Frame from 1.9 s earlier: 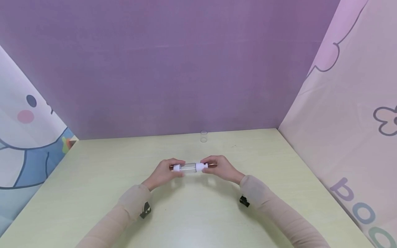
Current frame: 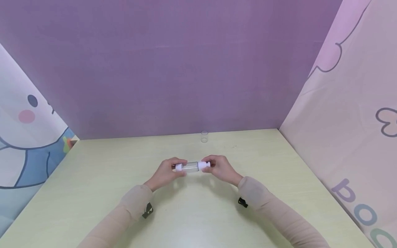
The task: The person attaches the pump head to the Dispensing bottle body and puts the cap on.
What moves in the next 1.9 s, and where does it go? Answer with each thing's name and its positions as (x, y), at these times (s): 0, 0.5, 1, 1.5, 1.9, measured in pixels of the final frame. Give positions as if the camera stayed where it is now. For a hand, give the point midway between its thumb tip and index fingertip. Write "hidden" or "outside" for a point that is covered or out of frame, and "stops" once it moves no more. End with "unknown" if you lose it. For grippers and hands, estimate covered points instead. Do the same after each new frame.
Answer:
clear dispensing bottle body with white base: (187, 167) (188, 168) (187, 167) (182, 166) (175, 163)
white pump head: (204, 165) (205, 167) (204, 166) (198, 164) (191, 159)
left hand: (185, 169) (186, 170) (186, 170) (180, 169) (174, 165)
right hand: (200, 168) (202, 169) (200, 168) (203, 160) (211, 148)

